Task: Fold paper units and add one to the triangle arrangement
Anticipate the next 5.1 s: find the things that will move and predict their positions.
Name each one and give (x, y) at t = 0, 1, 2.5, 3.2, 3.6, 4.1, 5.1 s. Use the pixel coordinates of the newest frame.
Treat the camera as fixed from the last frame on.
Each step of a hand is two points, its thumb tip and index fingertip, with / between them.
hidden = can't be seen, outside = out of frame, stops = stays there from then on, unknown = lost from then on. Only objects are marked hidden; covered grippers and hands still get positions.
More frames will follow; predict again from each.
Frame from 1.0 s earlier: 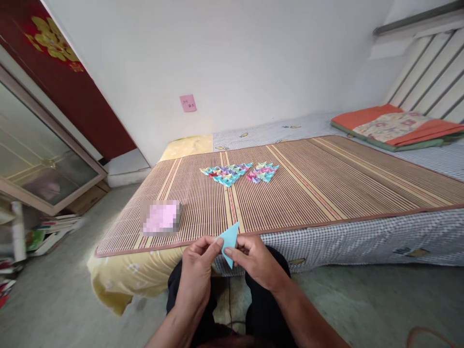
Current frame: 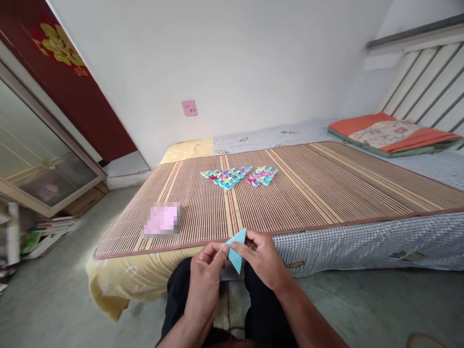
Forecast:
light blue origami paper: (237, 247) (229, 242) (242, 252) (246, 248) (244, 250) (230, 253) (225, 249)
left hand: (228, 244)/(228, 259) (224, 244)/(223, 253) (232, 244)/(235, 264) (245, 253)/(248, 246) (252, 268)/(252, 248) (239, 253)/(243, 243) (230, 251)/(232, 238)
right hand: (232, 242)/(235, 249) (228, 260)/(240, 272) (236, 250)/(230, 242) (244, 245)/(238, 242) (243, 246)/(236, 243) (243, 252)/(229, 246) (238, 261)/(221, 250)

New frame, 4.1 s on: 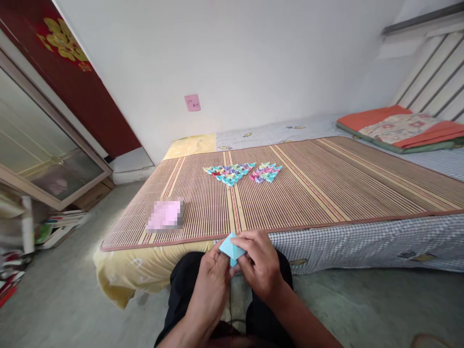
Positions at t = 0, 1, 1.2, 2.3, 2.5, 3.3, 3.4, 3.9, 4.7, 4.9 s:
light blue origami paper: (231, 248) (226, 245) (226, 245) (227, 245) (228, 251) (241, 243) (242, 242) (234, 243) (243, 245) (242, 244)
left hand: (241, 249)/(244, 239) (231, 247)/(234, 234) (229, 250)/(232, 235) (236, 246)/(229, 230) (240, 253)/(232, 231) (254, 257)/(243, 258) (251, 253)/(244, 256) (232, 242)/(229, 250) (233, 243)/(236, 248) (233, 242)/(235, 248)
right hand: (245, 248)/(230, 242) (239, 256)/(223, 246) (238, 258)/(223, 248) (241, 244)/(233, 239) (235, 242)/(233, 245) (241, 231)/(239, 242) (242, 230)/(240, 240) (240, 237)/(237, 243) (248, 231)/(235, 238) (252, 230)/(238, 235)

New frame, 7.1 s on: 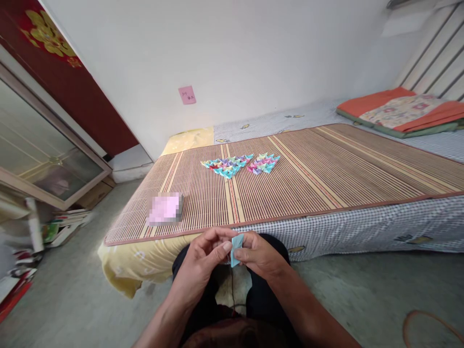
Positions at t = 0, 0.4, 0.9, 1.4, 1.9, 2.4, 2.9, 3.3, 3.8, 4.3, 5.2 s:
left hand: (234, 242)/(237, 236) (232, 241)/(236, 236) (234, 246)/(236, 234) (233, 247)/(237, 237) (236, 248)/(238, 240) (231, 249)/(237, 240) (231, 252)/(235, 242) (231, 252)/(235, 241) (229, 253)/(233, 244) (234, 251)/(237, 244) (238, 254)/(237, 243)

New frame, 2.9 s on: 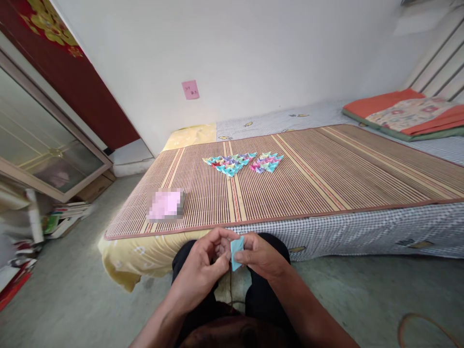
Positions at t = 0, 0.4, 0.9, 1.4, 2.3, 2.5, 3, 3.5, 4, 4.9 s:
light blue origami paper: (237, 251) (237, 252) (235, 249) (238, 252) (236, 249) (237, 249) (235, 249) (237, 247) (234, 245) (230, 244)
left hand: (235, 251)/(238, 241) (235, 251)/(238, 240) (232, 251)/(236, 242) (238, 250)/(240, 243) (242, 253)/(240, 242) (238, 246)/(242, 242) (230, 243)/(240, 238) (228, 248)/(239, 251) (230, 240)/(225, 251) (228, 237)/(224, 246)
right hand: (235, 257)/(236, 262) (235, 258)/(236, 262) (232, 256)/(234, 259) (235, 258)/(234, 261) (234, 257)/(234, 260) (234, 258)/(230, 259) (232, 256)/(226, 254) (232, 255)/(229, 254) (225, 252)/(240, 256) (229, 239)/(234, 249)

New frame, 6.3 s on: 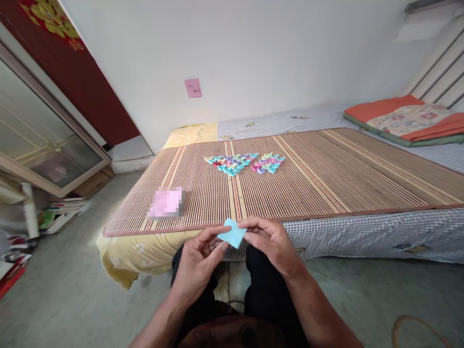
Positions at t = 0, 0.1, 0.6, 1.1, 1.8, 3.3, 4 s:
light blue origami paper: (233, 234) (233, 234) (233, 238) (228, 244) (227, 247) (244, 258) (243, 240)
left hand: (230, 243)/(231, 230) (230, 241)/(231, 232) (228, 236)/(232, 239) (228, 236)/(225, 244) (228, 238)/(223, 247) (242, 249)/(233, 256) (237, 241)/(233, 252)
right hand: (243, 234)/(238, 227) (243, 233)/(238, 229) (239, 231)/(240, 238) (234, 237)/(239, 245) (232, 239)/(238, 246) (236, 239)/(249, 251) (237, 234)/(246, 246)

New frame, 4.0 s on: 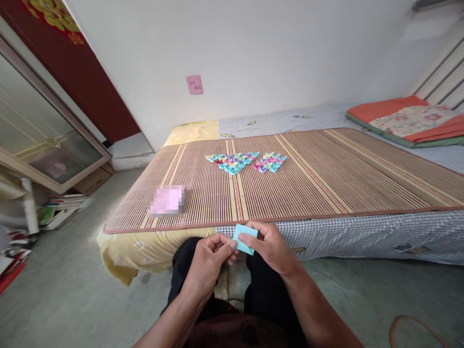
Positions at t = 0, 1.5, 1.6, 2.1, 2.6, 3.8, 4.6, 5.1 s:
light blue origami paper: (245, 239) (236, 235) (236, 237) (228, 228) (227, 227) (225, 241) (223, 239) (224, 237)
left hand: (240, 240)/(236, 251) (231, 233)/(229, 235) (229, 233)/(228, 235) (226, 233)/(226, 232) (224, 231)/(224, 234) (226, 233)/(223, 238) stops
right hand: (239, 233)/(248, 245) (234, 236)/(242, 246) (234, 237)/(245, 248) (236, 231)/(232, 233) (236, 231)/(235, 236) (231, 239)/(233, 239) (228, 240)/(227, 239) (232, 238)/(226, 237)

